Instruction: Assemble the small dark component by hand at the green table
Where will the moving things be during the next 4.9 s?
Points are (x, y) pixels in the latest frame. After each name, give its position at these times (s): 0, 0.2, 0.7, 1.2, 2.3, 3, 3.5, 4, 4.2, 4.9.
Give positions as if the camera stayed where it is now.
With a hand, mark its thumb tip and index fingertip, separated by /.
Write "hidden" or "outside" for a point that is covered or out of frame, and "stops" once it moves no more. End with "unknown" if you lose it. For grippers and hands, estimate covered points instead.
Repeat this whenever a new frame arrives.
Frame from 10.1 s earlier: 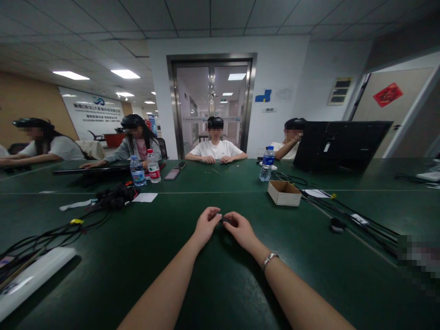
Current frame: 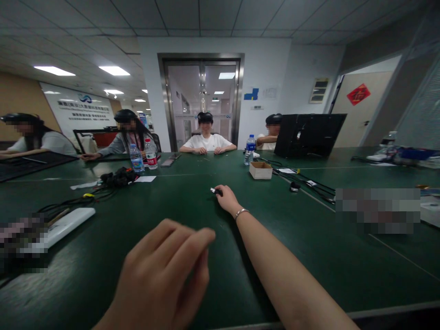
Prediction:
small dark component with silver tip: (217, 192) (214, 193) (209, 194) (210, 194) (210, 186) stops
left hand: (201, 236)/(211, 224) (198, 204)/(198, 196) (204, 192)/(205, 193) (205, 192)/(206, 194) (206, 185)/(206, 185) (205, 185)/(206, 185) (205, 188)/(206, 184) (206, 186)/(206, 188) (205, 183)/(202, 192) (205, 186)/(205, 183)
right hand: (217, 195)/(214, 190) (216, 195)/(211, 191) (210, 197)/(204, 192) (208, 199)/(207, 194) (211, 187)/(210, 185) (209, 188)/(209, 186) stops

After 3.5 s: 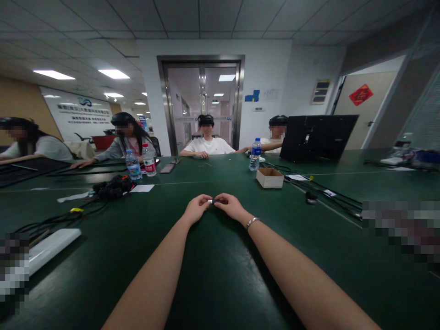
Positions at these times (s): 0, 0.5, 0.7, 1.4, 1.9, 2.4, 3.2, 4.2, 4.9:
left hand: (210, 203)/(211, 198) (211, 201)/(210, 203) (210, 198)/(207, 208) (209, 202)/(209, 196) (207, 197)/(207, 204) (211, 204)/(211, 201) (209, 204)/(209, 197) (208, 205)/(210, 199) (209, 198)/(208, 206)

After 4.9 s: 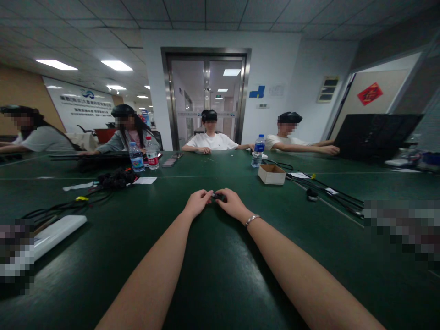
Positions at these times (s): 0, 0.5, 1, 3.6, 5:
right hand: (217, 200)/(214, 196) (217, 200)/(215, 196) (214, 198)/(213, 191) (226, 198)/(220, 193) (221, 186)/(221, 184)

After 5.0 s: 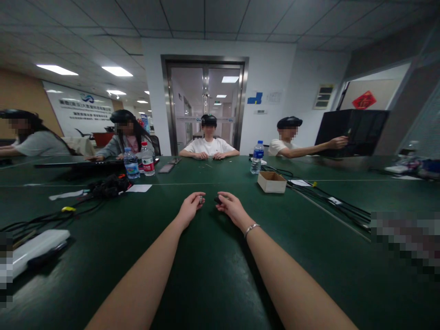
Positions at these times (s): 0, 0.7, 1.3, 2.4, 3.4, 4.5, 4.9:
small dark component with silver tip: (218, 200) (210, 202) stops
left hand: (203, 195)/(205, 195) (208, 199)/(207, 196) (208, 200)/(207, 198) (209, 202)/(208, 198) (209, 203)/(207, 199) (208, 198)/(204, 204) (208, 201)/(207, 199)
right hand: (218, 196)/(219, 194) (211, 208)/(212, 201) (210, 209)/(211, 202) (211, 206)/(212, 201) stops

